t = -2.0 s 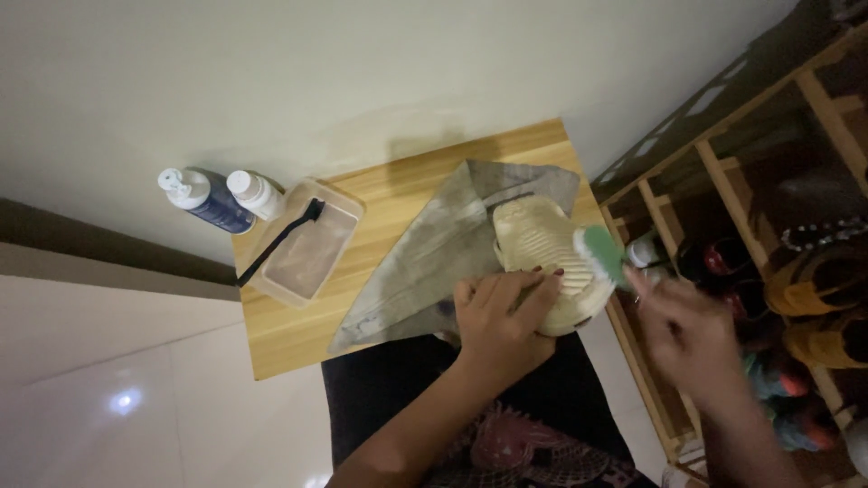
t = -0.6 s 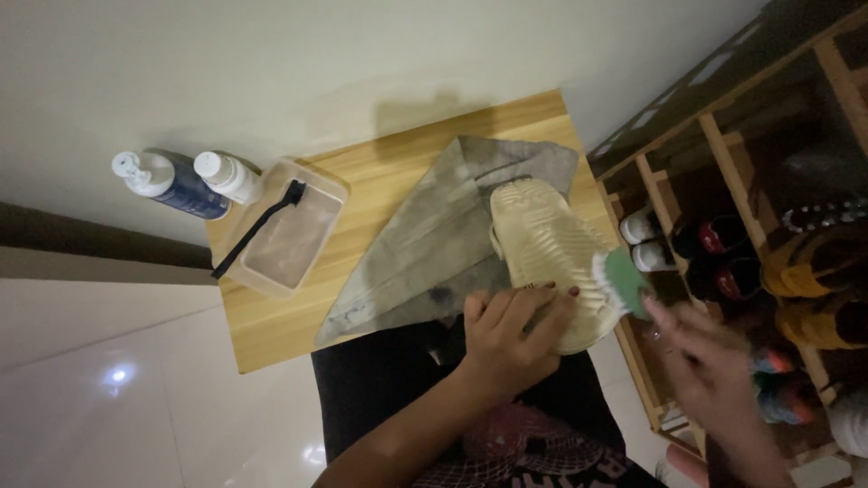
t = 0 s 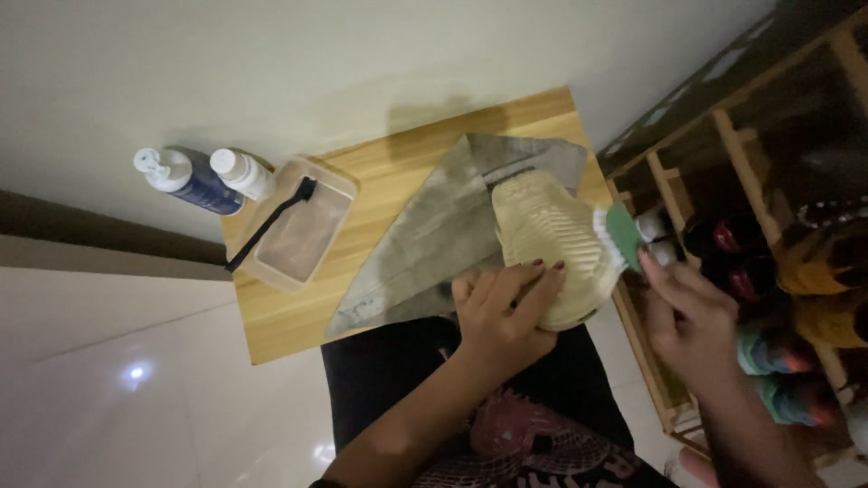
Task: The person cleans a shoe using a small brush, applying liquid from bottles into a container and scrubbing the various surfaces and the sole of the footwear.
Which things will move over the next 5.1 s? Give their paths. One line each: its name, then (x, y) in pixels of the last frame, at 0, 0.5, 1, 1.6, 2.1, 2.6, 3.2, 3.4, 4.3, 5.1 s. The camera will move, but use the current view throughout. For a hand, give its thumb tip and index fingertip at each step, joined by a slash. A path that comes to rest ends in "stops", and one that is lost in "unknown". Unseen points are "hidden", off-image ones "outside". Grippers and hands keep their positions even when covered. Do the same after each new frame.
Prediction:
cream clog shoe: (553, 249) (538, 248) (514, 244) (504, 243) (515, 249) (516, 254) (507, 256) (507, 256) (499, 244) (560, 229)
green scrub brush: (624, 237) (604, 234) (558, 212) (545, 200) (562, 236) (557, 236) (547, 228) (545, 234) (546, 219) (618, 236)
left hand: (538, 283)/(555, 277) (530, 284)/(530, 268) (494, 275)/(487, 253) (483, 269)/(477, 249) (481, 278)/(494, 267) (478, 283)/(496, 279) (466, 276)/(487, 274) (466, 277)/(484, 275) (469, 269)/(476, 258) (546, 258)/(569, 246)
right hand: (652, 294)/(639, 291) (633, 283)/(619, 260) (581, 252)/(575, 225) (561, 250)/(560, 217) (578, 273)/(583, 243) (579, 274)/(578, 244) (571, 261)/(559, 241) (562, 270)/(555, 250) (573, 256)/(562, 231) (641, 289)/(634, 255)

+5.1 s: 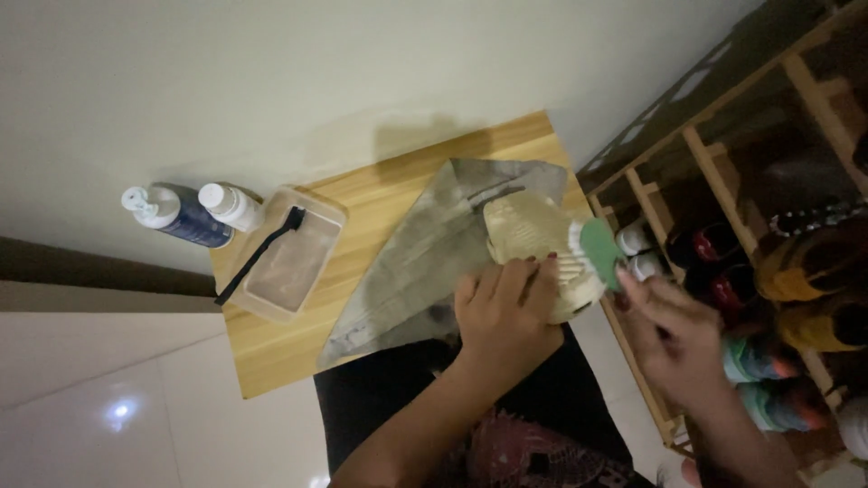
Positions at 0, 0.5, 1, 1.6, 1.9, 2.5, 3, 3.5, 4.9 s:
cream clog shoe: (542, 251) (554, 251) (558, 253) (551, 257) (549, 262) (536, 267) (527, 263) (528, 268) (450, 257)
green scrub brush: (601, 253) (600, 263) (595, 270) (613, 252) (605, 241) (572, 244) (584, 242) (562, 244) (548, 221)
left hand: (530, 279)/(552, 267) (563, 283)/(567, 286) (559, 291)/(566, 301) (539, 287)/(562, 282) (542, 289)/(556, 294) (513, 305)/(535, 294) (504, 299)/(522, 286) (507, 306)/(530, 290) (418, 312)/(383, 272)
right hand: (626, 304)/(617, 271) (636, 310)/(620, 294) (629, 323)/(615, 287) (647, 307)/(632, 279) (639, 287)/(627, 258) (606, 287)/(593, 259) (613, 284)/(603, 255) (591, 286)/(577, 272) (565, 256)/(562, 226)

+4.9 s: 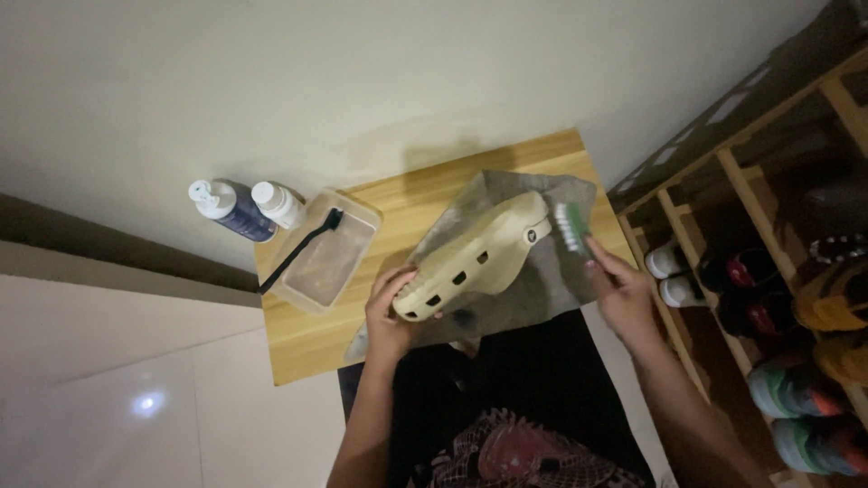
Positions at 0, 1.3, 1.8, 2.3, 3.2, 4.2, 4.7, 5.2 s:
cream clog shoe: (477, 260) (465, 265) (466, 267) (447, 278) (446, 271) stops
green scrub brush: (575, 229) (545, 217) (542, 232) (531, 205) (398, 249) (356, 242) (356, 234) (354, 223)
left hand: (444, 309)/(413, 270) (428, 305)/(409, 282) (426, 307)/(408, 284) (416, 326)/(399, 289) (392, 278)/(402, 303) (359, 267)/(366, 264) (336, 255)/(346, 258) (330, 251)/(340, 253)
right hand: (590, 264)/(588, 235) (572, 254)/(554, 227) (567, 279)/(551, 251) (556, 236)/(552, 211) (425, 272)/(421, 262) (492, 296)/(494, 295) stops

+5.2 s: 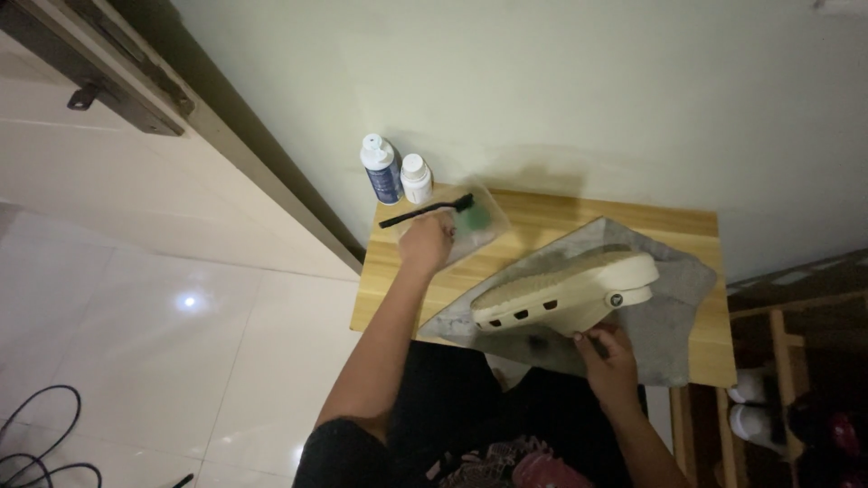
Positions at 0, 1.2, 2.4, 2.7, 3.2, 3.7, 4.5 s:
cream clog shoe: (564, 293) (564, 293) (564, 293) (564, 293) (564, 293) (605, 279) (682, 298)
green scrub brush: (471, 220) (540, 295) (524, 278) (528, 270) (552, 265) (686, 289) (814, 325)
left hand: (441, 235)/(447, 240) (505, 299)/(514, 301) (498, 291)/(504, 294) (501, 287)/(508, 292) (512, 289)/(517, 292) (602, 292)/(591, 258) (668, 287)/(682, 271)
right hand: (577, 335)/(576, 337) (600, 374)/(601, 371) (541, 317)/(547, 316) (522, 304)/(527, 309) (543, 291)/(548, 299) (672, 312)/(668, 317) (801, 353)/(798, 355)

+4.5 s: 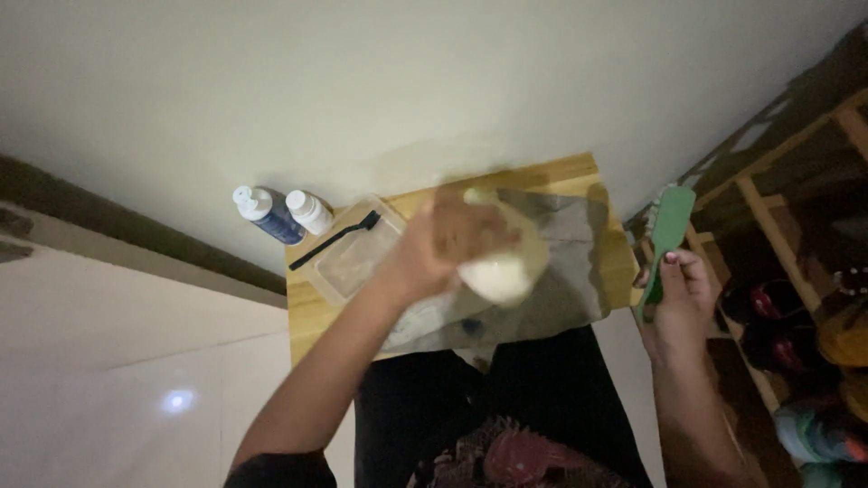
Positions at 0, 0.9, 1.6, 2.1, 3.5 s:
cream clog shoe: (502, 252) (464, 301) (481, 281) (507, 268) (509, 272)
green scrub brush: (669, 228) (503, 264) (537, 259) (558, 269) (582, 267)
left hand: (503, 244)/(516, 225) (441, 341)/(436, 322) (468, 334)/(447, 273) (497, 349)/(507, 321) (489, 338)/(491, 332)
right hand: (668, 255)/(665, 258) (516, 289)/(515, 284) (549, 286)/(551, 280) (567, 296)/(573, 286) (591, 293)/(592, 288)

